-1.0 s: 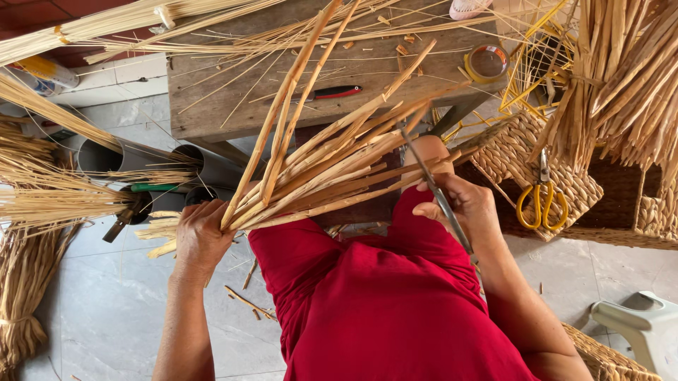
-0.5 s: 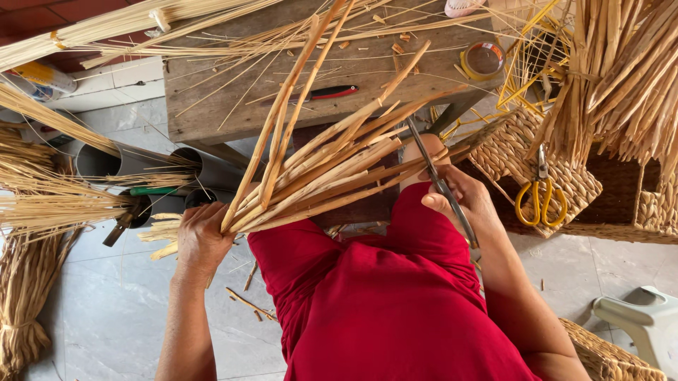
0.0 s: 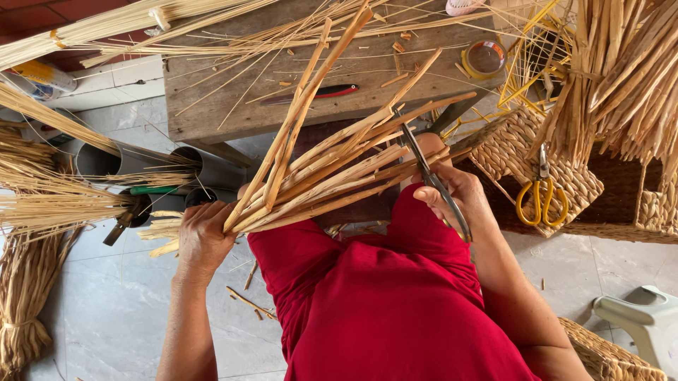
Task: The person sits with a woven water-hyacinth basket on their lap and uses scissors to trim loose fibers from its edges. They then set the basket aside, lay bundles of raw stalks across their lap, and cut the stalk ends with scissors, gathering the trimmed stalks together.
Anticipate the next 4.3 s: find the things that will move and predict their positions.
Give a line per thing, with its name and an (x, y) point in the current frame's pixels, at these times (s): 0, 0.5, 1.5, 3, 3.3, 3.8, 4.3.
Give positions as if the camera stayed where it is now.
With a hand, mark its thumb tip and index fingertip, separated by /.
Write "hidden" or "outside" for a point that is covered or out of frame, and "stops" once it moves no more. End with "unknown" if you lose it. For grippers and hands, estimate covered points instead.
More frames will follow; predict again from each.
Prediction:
bundle of dried water-hyacinth stalks: (302, 178) (301, 178) (306, 191) (293, 178) (296, 181) (294, 195) (308, 219)
dark metal scissors: (430, 177) (450, 172) (461, 161) (418, 196) (440, 185) (425, 188) (484, 150)
left hand: (243, 216)/(241, 206) (240, 218)/(239, 206) (241, 224)/(250, 205) (236, 209)/(243, 190) (232, 211)/(241, 190) (231, 211)/(247, 191) (244, 221)/(253, 202)
right hand: (416, 194)/(419, 182) (443, 199)/(440, 174) (447, 175)/(446, 167) (403, 219)/(409, 201) (420, 213)/(425, 186) (408, 217)/(412, 191) (468, 168)/(464, 136)

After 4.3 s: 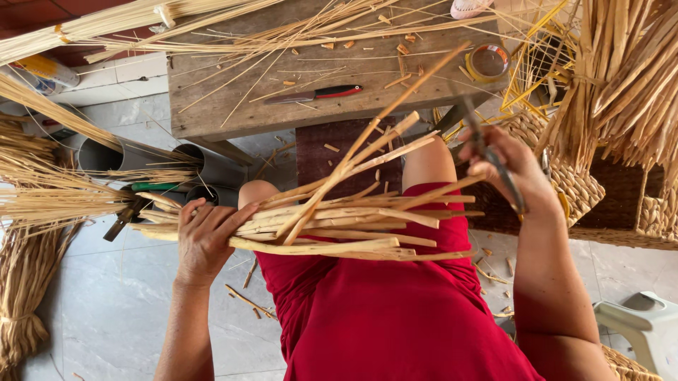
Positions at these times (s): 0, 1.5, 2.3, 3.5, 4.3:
bundle of dried water-hyacinth stalks: (309, 219) (288, 185) (302, 134) (313, 136) (298, 140)
dark metal scissors: (487, 153) (485, 155) (391, 70) (384, 71) (384, 71)
left hand: (245, 219)/(254, 201) (245, 226)/(239, 207) (331, 146)/(327, 144) (340, 153)/(338, 150) (361, 206)/(350, 181)
right hand: (471, 171)/(467, 138) (463, 171)/(460, 162) (383, 93)/(399, 52) (347, 178)/(346, 176) (404, 147)/(392, 150)

